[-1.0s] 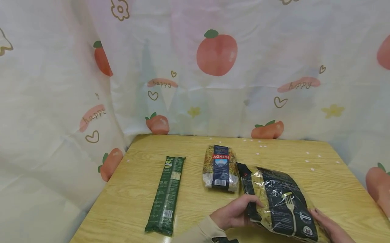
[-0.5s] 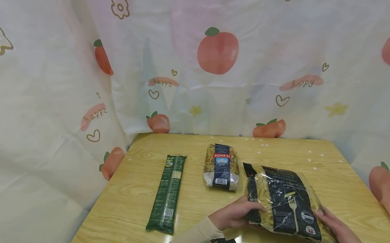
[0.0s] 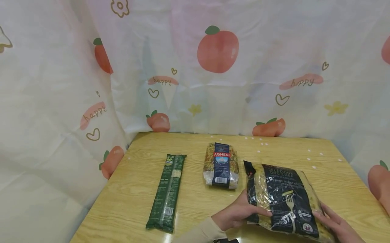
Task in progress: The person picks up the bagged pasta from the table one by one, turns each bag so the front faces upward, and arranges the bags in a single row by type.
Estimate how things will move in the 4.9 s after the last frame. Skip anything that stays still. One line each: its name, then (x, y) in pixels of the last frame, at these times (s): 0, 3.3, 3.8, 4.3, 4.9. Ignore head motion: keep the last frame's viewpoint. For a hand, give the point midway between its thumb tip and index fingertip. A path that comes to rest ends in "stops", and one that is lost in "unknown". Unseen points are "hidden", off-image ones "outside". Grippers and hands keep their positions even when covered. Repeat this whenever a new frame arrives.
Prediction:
large black and clear bag of penne: (284, 200) (287, 177) stops
left hand: (272, 197) (263, 183) (242, 183) (209, 173) (178, 177)

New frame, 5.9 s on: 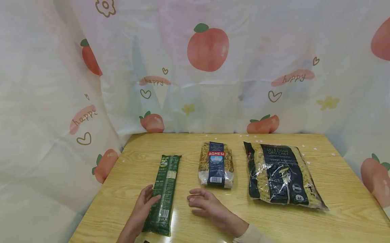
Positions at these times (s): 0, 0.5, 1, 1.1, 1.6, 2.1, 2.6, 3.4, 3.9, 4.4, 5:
green Olivoila spaghetti pack: (163, 193) (169, 193) (171, 194) (172, 195) (174, 196) (175, 194) (175, 194) (179, 198) (180, 199) (182, 199) (184, 198)
left hand: (163, 188) (164, 190) (164, 192) (164, 192) (173, 195) (178, 196) (178, 199) (180, 203) (174, 201) (178, 202) (183, 203)

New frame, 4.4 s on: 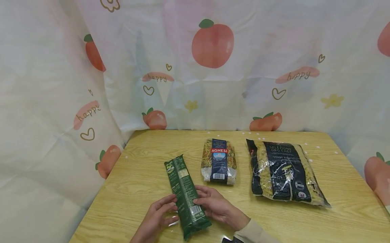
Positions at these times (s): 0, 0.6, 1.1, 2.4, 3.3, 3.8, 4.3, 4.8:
green Olivoila spaghetti pack: (186, 194) (188, 193) (186, 193) (179, 194) (172, 199) stops
left hand: (181, 197) (186, 199) (187, 199) (184, 199) (185, 206) stops
right hand: (200, 192) (200, 191) (199, 192) (189, 196) (189, 199) (195, 197) stops

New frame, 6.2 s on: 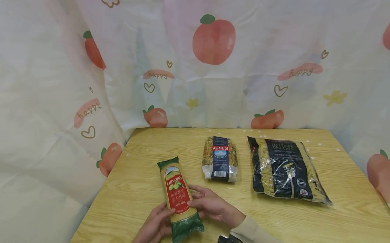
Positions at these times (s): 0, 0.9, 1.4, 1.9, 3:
green Olivoila spaghetti pack: (179, 196) (176, 188) (176, 180) (175, 172) hidden
left hand: (183, 202) (179, 193) (179, 186) (175, 177) unknown
right hand: (195, 193) (193, 187) (193, 181) (192, 176) unknown

